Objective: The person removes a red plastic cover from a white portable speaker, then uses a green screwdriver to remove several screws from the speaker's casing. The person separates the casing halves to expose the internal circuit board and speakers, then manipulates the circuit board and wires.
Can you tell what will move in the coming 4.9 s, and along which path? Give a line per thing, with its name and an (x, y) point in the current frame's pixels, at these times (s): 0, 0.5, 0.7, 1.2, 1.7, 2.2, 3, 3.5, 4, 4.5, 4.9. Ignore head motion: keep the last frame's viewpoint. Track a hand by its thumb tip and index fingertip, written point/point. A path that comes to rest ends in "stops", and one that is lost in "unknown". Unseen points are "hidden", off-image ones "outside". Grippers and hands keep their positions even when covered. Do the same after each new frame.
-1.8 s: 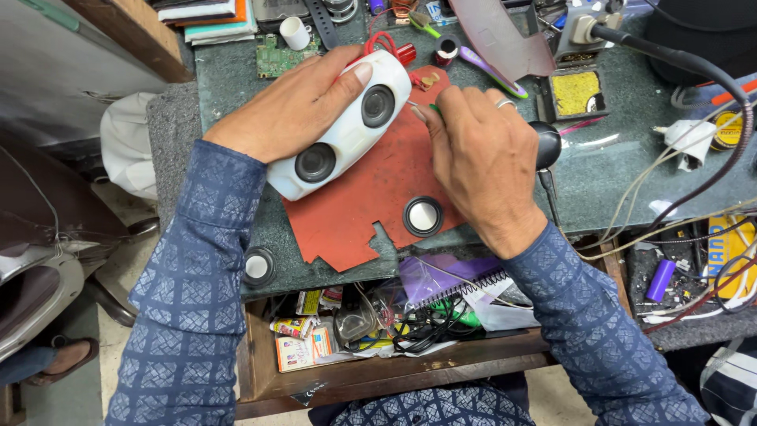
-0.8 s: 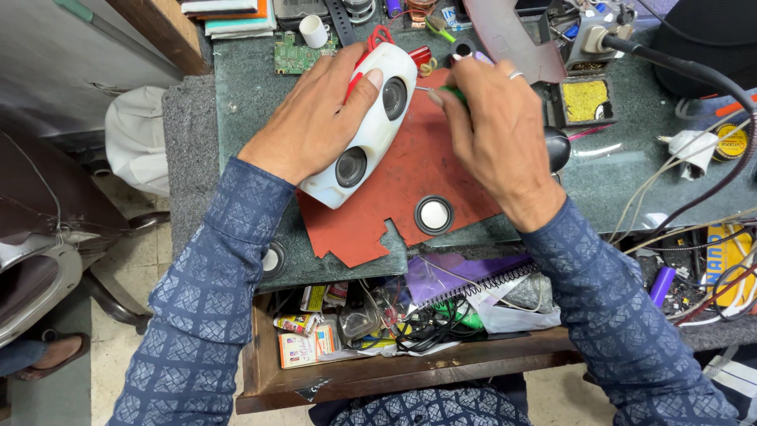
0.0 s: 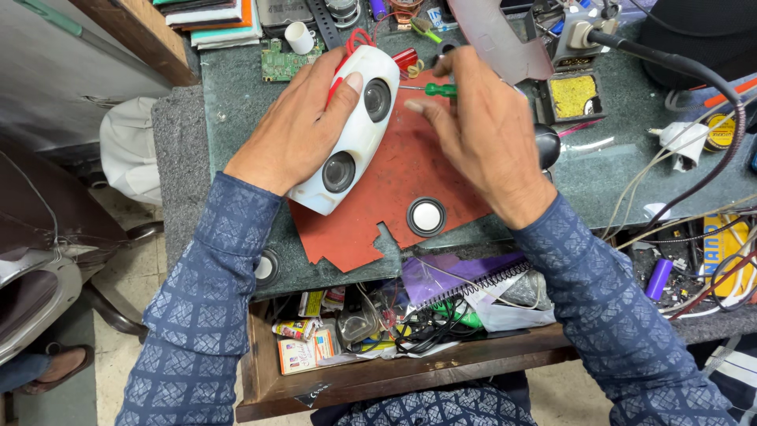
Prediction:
white portable speaker casing: (351, 134) (351, 135) (352, 135) (351, 134) (351, 135) (426, 165) (329, 103) (333, 106) (348, 113) stops
red speaker back cover: (334, 92) (335, 93) (335, 93) (335, 93) (331, 95) (417, 132) (278, 89) (283, 101) (301, 91) (300, 98) (298, 98)
green screwdriver: (435, 90) (434, 93) (437, 93) (422, 92) (447, 98) (531, 147) (458, 197) (413, 196) (408, 195) (406, 192) (402, 193)
round black speaker driver: (338, 172) (338, 173) (338, 172) (337, 172) (335, 175) (345, 167) (362, 152) (366, 152) (373, 158) stops
round black speaker driver: (376, 99) (377, 102) (378, 102) (377, 102) (378, 105) (362, 90) (331, 61) (334, 62) (353, 65) stops
left hand: (353, 83)/(342, 48) (356, 83)/(344, 49) (355, 83)/(343, 50) (354, 83)/(342, 50) (359, 88)/(344, 51) (429, 183)/(455, 107) (318, 80)/(275, 35) (316, 92)/(276, 43) (334, 81)/(310, 64) (327, 106)/(303, 65) (324, 106)/(301, 63)
right hand: (425, 99)/(443, 75) (428, 104)/(442, 88) (423, 97)/(441, 82) (427, 98)/(443, 84) (473, 110)/(462, 98) (528, 152)/(527, 139) (449, 196)/(449, 187) (401, 197)/(404, 189) (403, 203)/(414, 198) (401, 207)/(411, 186) (405, 207)/(412, 190)

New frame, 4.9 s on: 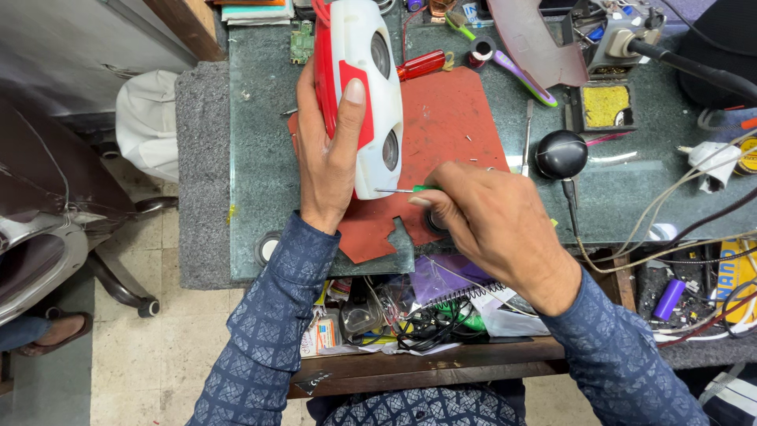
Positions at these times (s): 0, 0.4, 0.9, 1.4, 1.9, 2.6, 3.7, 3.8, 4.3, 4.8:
white portable speaker casing: (370, 101) (370, 101) (368, 101) (366, 101) (363, 101) (334, 108) (358, 110) stops
red speaker back cover: (325, 83) (324, 82) (322, 84) (320, 86) (317, 86) (291, 113) (313, 97) (312, 97) (313, 92) (315, 90)
round black speaker driver: (390, 150) (390, 149) (390, 150) (388, 151) (386, 151) (351, 161) (377, 162) stops
round black speaker driver: (380, 54) (379, 54) (378, 55) (376, 55) (372, 57) (333, 60) (368, 66) stops
left hand: (353, 93)/(331, 48) (354, 92)/(331, 46) (351, 92)/(329, 46) (349, 94)/(328, 49) (344, 95)/(327, 54) (288, 97)/(336, 72) (332, 99)/(336, 61) stops

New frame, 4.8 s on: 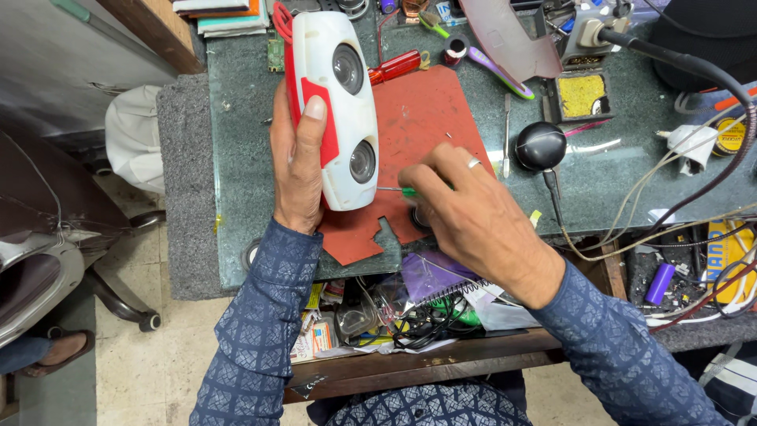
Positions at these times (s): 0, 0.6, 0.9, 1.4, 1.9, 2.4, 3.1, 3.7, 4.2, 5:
white portable speaker casing: (338, 112) (338, 113) (337, 113) (337, 113) (342, 113) (426, 93) (429, 94) (431, 80) (431, 87) (284, 144)
red speaker back cover: (293, 97) (292, 98) (292, 98) (292, 99) (304, 127) (394, 85) (425, 81) (435, 74) (442, 68) (238, 147)
green screwdriver: (407, 191) (412, 192) (416, 189) (413, 189) (418, 183) (552, 142) (467, 168) (476, 142) (526, 159) (514, 107)
round black speaker driver: (362, 161) (361, 161) (360, 161) (360, 161) (367, 160) hidden hidden hidden hidden (310, 188)
round black speaker driver: (348, 69) (346, 69) (345, 68) (346, 69) (350, 68) hidden hidden hidden hidden (296, 89)
left hand: (314, 104)/(316, 64) (312, 104)/(314, 63) (310, 103)/(313, 66) (312, 105)/(312, 65) (310, 94)/(316, 56) (427, 37)/(404, 29) (442, 36)/(378, 13) (444, 41)/outside (479, 82)/outside (212, 124)/(265, 91)
right hand: (413, 205)/(417, 182) (411, 206)/(413, 184) (410, 207)/(413, 181) (414, 205)/(410, 181) (444, 195)/(416, 175) (521, 141)/(515, 140) (489, 155)/(487, 151) (510, 138)/(504, 135) (567, 140)/(552, 144) (523, 124)/(526, 117)

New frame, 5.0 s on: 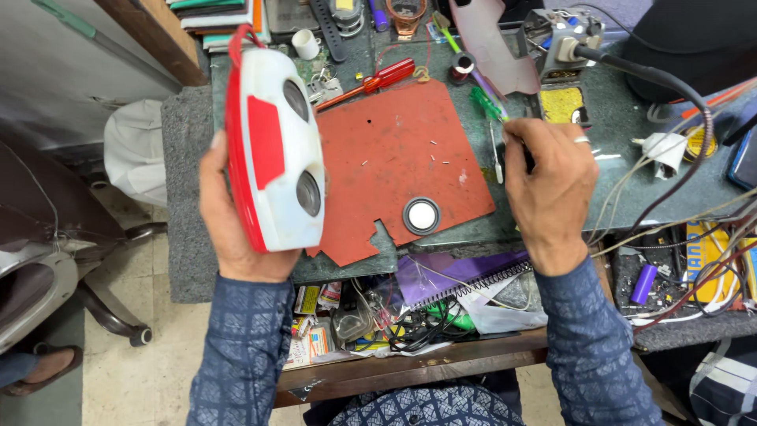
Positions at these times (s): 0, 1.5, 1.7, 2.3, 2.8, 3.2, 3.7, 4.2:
white portable speaker casing: (284, 151) (283, 173) (281, 172) (284, 174) (286, 174) (286, 172) (309, 167) (342, 172)
red speaker back cover: (240, 154) (237, 182) (236, 180) (240, 182) (243, 183) (243, 180) (273, 181) (305, 171)
green screwdriver: (497, 114) (460, 112) stops
round black speaker driver: (307, 193) (307, 213) (305, 213) (309, 215) (311, 215) (312, 212) (338, 203) hidden
round black speaker driver: (296, 99) (274, 127) (272, 128) (276, 130) (278, 128) (279, 127) (304, 120) (342, 120)
small silver screw: (446, 162) (445, 167) (445, 164) (432, 140) hidden hidden hidden hidden
small silver screw: (364, 163) (364, 163) (364, 163) (364, 163) (364, 163) (364, 163) (363, 165) (429, 113)
left hand: (216, 132)/(266, 102) (225, 166)/(280, 128) (225, 167)/(278, 129) (225, 169)/(279, 130) (226, 168)/(279, 131) (227, 167)/(280, 129) (248, 169)/(297, 141) (323, 189)/(305, 136)
right hand: (508, 133)/(511, 126) (451, 170)/(457, 161) (454, 163)/(461, 157) (436, 146)/(444, 135) (444, 142)/(454, 132) (430, 158)/(443, 151) (375, 166)/(370, 159) (439, 113)/(447, 106)

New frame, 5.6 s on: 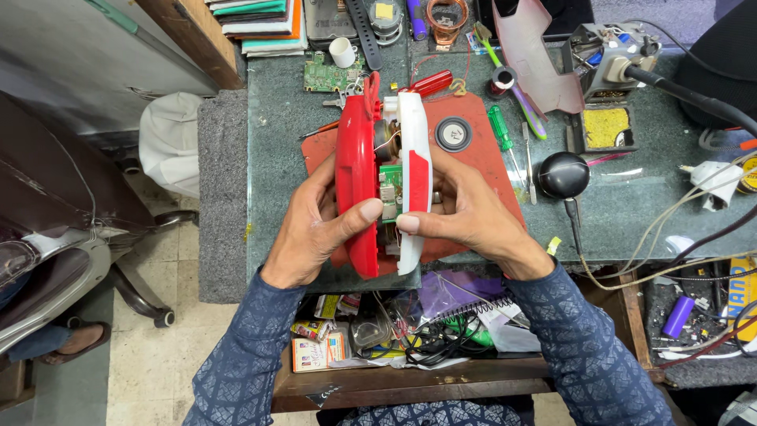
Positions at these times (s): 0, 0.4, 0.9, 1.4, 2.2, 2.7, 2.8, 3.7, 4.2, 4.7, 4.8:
white portable speaker casing: (413, 180) (423, 179) (425, 179) (417, 182) (418, 189) (425, 201) (426, 197) (409, 199) stops
red speaker back cover: (356, 180) (354, 179) (354, 172) (341, 180) (331, 191) (342, 193) (341, 194) (335, 193) (313, 186) (298, 127) (293, 127)
round black speaker driver: hidden (392, 232) (394, 225) (376, 224) (364, 235) (375, 236) (374, 236) (371, 233) (434, 234) (503, 247) (501, 244)
round black speaker driver: (386, 137) (393, 135) (393, 134) (388, 140) (382, 151) (398, 163) (402, 161) (389, 165) stops
left hand: (375, 210)/(369, 149) (368, 195)/(376, 155) (363, 169)/(380, 152) (319, 175)/(351, 156) (293, 189)/(327, 168) (300, 187)/(353, 166) (297, 188)/(351, 167) (300, 202)/(337, 169) (264, 180)/(314, 156) (262, 115)/(276, 102) (268, 116)/(255, 91)
right hand: (404, 224)/(398, 150) (414, 215)/(403, 150) (440, 190)/(415, 141) (449, 190)/(414, 145) (458, 181)/(438, 142) (459, 182)/(452, 160) (467, 176)/(459, 157) (411, 259)/(385, 211) (448, 263)/(423, 203) (481, 264)/(524, 223) (480, 264)/(517, 215)

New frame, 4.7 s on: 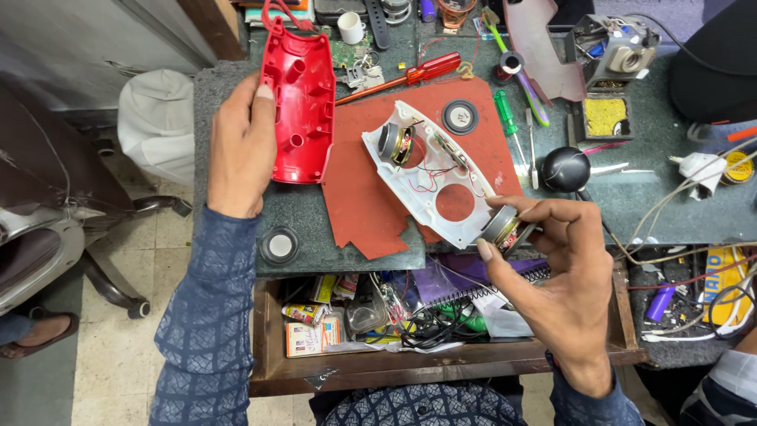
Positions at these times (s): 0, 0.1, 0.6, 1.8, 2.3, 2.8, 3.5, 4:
white portable speaker casing: (431, 175) (431, 175) (431, 175) (428, 198) (422, 205) (415, 204) stops
red speaker back cover: (298, 106) (293, 105) (277, 105) (271, 112) stops
round black speaker driver: (506, 230) (505, 226) (509, 221) (532, 215) (474, 215) (468, 208) stops
round black speaker driver: (396, 144) (396, 144) (396, 144) (376, 205) (378, 210) stops
left hand: (263, 90)/(276, 79) (270, 91)/(256, 65) (322, 144)/(278, 97) (378, 260)/(386, 238) (381, 257)/(393, 242) (386, 255)/(402, 244) (386, 256)/(403, 243) (390, 246)/(349, 202)
right hand: (483, 246)/(529, 205) (483, 246)/(522, 198) (487, 234)/(506, 191) (525, 228)/(564, 206) (475, 243)/(494, 216) (472, 233)/(487, 207) (467, 227)/(484, 188) (447, 258)/(476, 209)

